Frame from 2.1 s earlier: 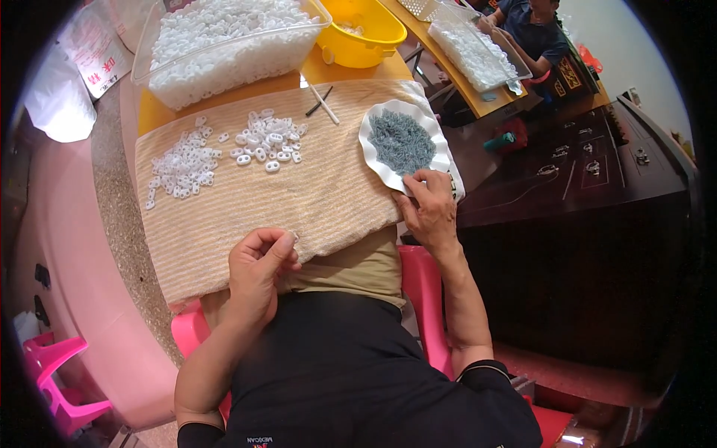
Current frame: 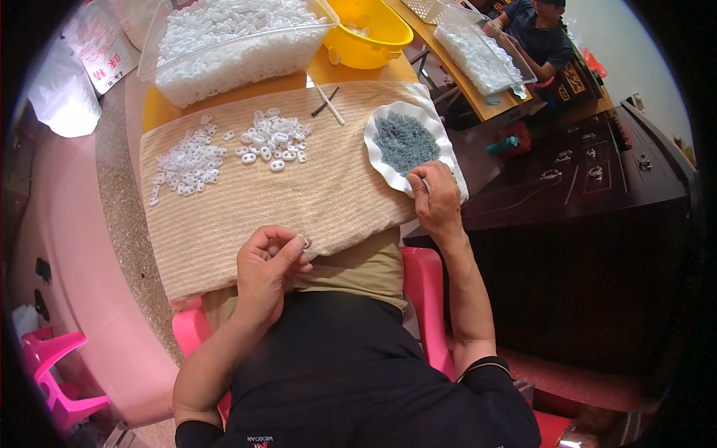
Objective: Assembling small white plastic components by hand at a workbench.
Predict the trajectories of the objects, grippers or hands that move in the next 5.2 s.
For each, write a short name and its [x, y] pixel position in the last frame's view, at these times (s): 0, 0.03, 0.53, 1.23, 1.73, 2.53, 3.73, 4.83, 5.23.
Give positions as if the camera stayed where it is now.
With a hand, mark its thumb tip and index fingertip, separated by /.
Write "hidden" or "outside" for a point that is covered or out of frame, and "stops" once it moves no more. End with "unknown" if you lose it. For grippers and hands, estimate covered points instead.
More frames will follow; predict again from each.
small white two-hole plastic insert: [306, 242] [305, 242] [322, 250] hidden hidden hidden hidden [304, 201] [308, 204]
tiny metal spring: [423, 179] [422, 179] [326, 244] hidden hidden hidden hidden hidden [318, 200]
left hand: [298, 240]/[297, 239] [298, 239]/[297, 238] [313, 250]/[321, 247] [313, 251]/[321, 252] [310, 250]/[309, 247] [309, 240]/[313, 239] [309, 224]/[305, 224] [303, 204]/[302, 194] [306, 206]/[309, 198]
right hand: [412, 177]/[416, 176] [412, 177]/[416, 176] [333, 252]/[335, 243] [326, 256]/[326, 247] [321, 246]/[320, 246] [320, 239]/[318, 237] [344, 211]/[341, 207] [337, 205]/[334, 203] [327, 202]/[322, 200]

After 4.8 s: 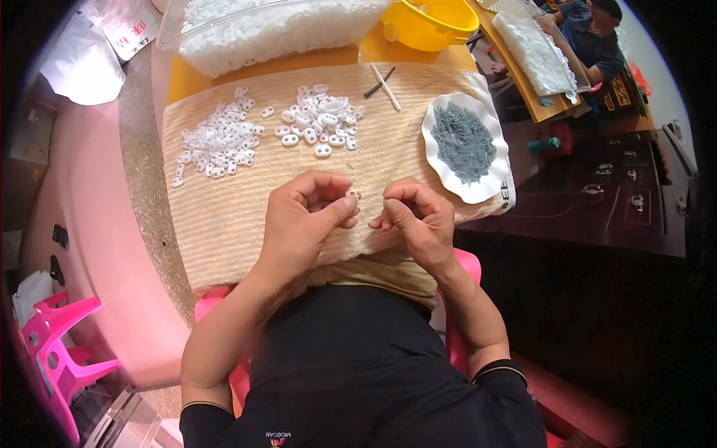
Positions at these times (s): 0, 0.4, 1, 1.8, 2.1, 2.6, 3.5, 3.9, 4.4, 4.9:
small white two-hole plastic insert: [353, 195] [356, 199] [358, 201] [359, 203] [360, 204] [360, 205] [363, 206] [362, 206] [335, 180] [305, 157]
tiny metal spring: hidden [367, 194] [363, 196] [363, 198] [364, 199] [363, 201] [366, 203] [365, 201] [337, 175] [308, 151]
left hand: [352, 199]/[351, 186] [355, 202]/[358, 191] [355, 203]/[359, 194] [357, 206]/[360, 198] [357, 207]/[361, 197] [358, 208]/[361, 200] [361, 210]/[364, 202] [361, 209]/[363, 201] [328, 184]/[333, 171] [297, 163]/[299, 150]
right hand: [389, 202]/[384, 199] [378, 198]/[372, 194] [371, 202]/[369, 201] [371, 201]/[368, 202] [370, 202]/[369, 206] [370, 204]/[368, 205] [373, 205]/[371, 209] [372, 204]/[370, 207] [370, 175]/[365, 168] [332, 158]/[332, 148]

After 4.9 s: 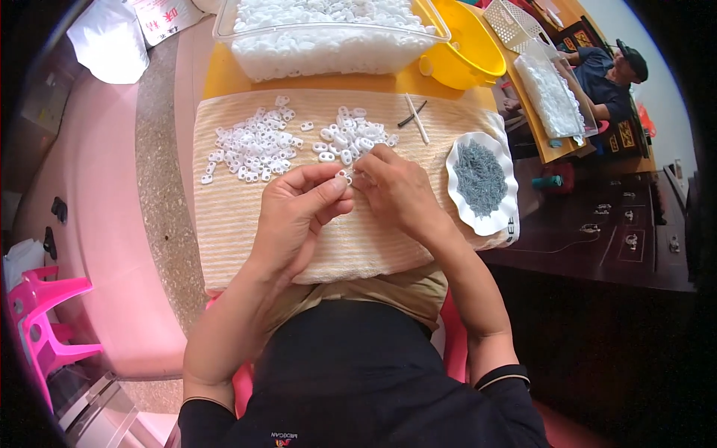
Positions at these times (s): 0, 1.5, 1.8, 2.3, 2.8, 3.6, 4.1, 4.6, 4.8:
small white two-hole plastic insert: [344, 177] [360, 194] [362, 197] [364, 200] [366, 203] stops
tiny metal spring: [348, 171] hidden hidden hidden [372, 198] [371, 200] [373, 202] hidden hidden
left hand: [337, 182]/[338, 169] [356, 198]/[359, 189] [356, 200]/[360, 191] unknown
right hand: [362, 181]/[363, 171] [372, 208]/[363, 196] [376, 208]/[367, 185] [377, 207]/[368, 186] [385, 204]/[377, 185] [386, 206]/[378, 187] [385, 208]/[378, 188] [384, 213]/[375, 191] [382, 215]/[373, 193]

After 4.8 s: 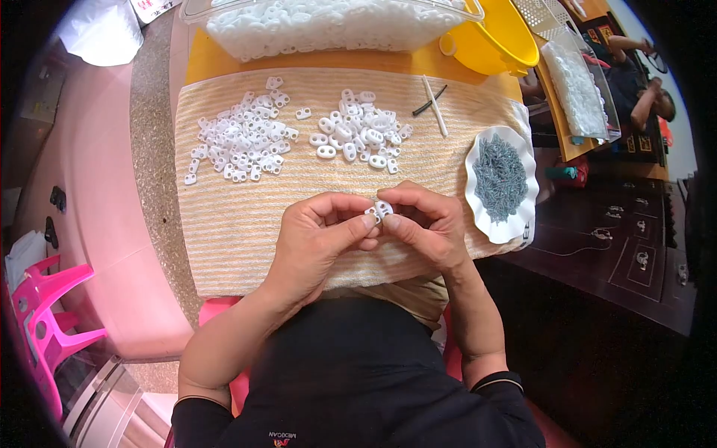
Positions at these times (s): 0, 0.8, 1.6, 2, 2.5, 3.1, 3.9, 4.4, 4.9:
small white two-hole plastic insert: [373, 214] [378, 216] [382, 224] [387, 235] [393, 231] [521, 39] hidden hidden hidden
white oval plastic cord-lock shell: [383, 209] [386, 213] [389, 224] [392, 235] [398, 230] [521, 39] hidden hidden hidden
tiny metal spring: hidden hidden hidden hidden hidden [392, 197] [388, 205] [385, 209] [396, 224]
left hand: [369, 216]/[373, 206] [374, 220]/[376, 211] [378, 229]/[371, 227] [383, 240]/[378, 237] [384, 234]/[380, 234] [374, 213]/[375, 213] [351, 191]/[352, 191] [376, 208]/[376, 199] [386, 221]/[385, 215]
right hand: [388, 222]/[379, 196] [391, 224]/[380, 199] [391, 239]/[380, 211] [395, 252]/[383, 221] [395, 244]/[386, 229] [533, 42]/[532, 39] [391, 195]/[393, 189] [392, 214]/[398, 209] [397, 235]/[402, 226]

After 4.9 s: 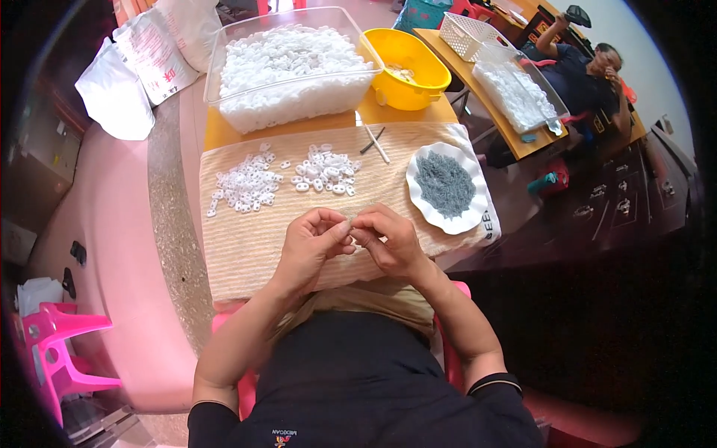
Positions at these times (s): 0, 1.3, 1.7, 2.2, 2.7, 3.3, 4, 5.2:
left hand: [345, 222]/[347, 221] [338, 196]/[335, 194] [327, 201]/[328, 197] [335, 210]/[334, 208] [343, 218]/[343, 209] [350, 228]/[352, 222] [348, 231]/[351, 224] [353, 236]/[357, 228]
right hand: [357, 233]/[359, 225] [380, 198]/[380, 196] [374, 196]/[375, 195] [369, 201]/[368, 202] [376, 204]/[372, 203] [362, 228]/[359, 225] [364, 230]/[362, 230] [363, 234]/[365, 235]

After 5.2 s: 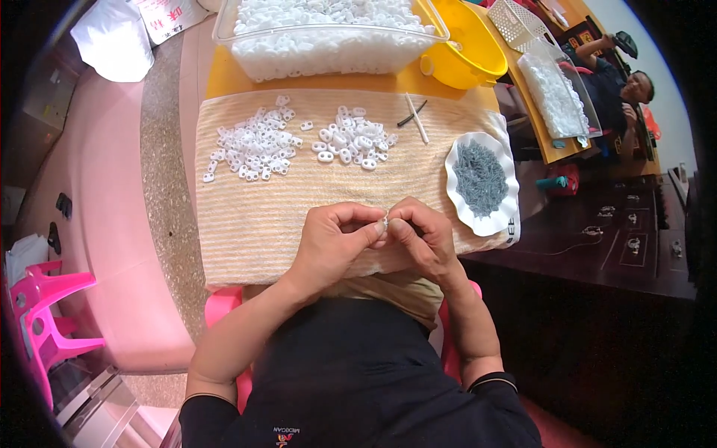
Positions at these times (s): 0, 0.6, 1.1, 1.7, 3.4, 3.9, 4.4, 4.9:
tiny metal spring: [387, 216] [386, 214] [385, 213] [383, 209] [361, 189] [365, 193] [369, 196] [373, 200]
small white two-hole plastic insert: [383, 223] [382, 221] [382, 218] [380, 215] [358, 194] [362, 196] [364, 202] [367, 204]
white oval plastic cord-lock shell: [369, 164] [369, 164] [369, 164] [369, 164] [386, 177] [371, 199] [374, 204] [384, 198]
left hand: [382, 226]/[385, 216] [379, 223]/[382, 215] [378, 219]/[381, 214] [378, 217]/[379, 210] [354, 197]/[353, 188] [357, 202]/[361, 192] [360, 206]/[362, 196] [361, 206]/[363, 199]
right hand: [392, 224]/[392, 225] [394, 215]/[386, 217] [392, 220]/[387, 219] [390, 217]/[385, 217] [393, 175]/[387, 165] [381, 203]/[370, 190] [378, 214]/[367, 195] [388, 208]/[378, 190]

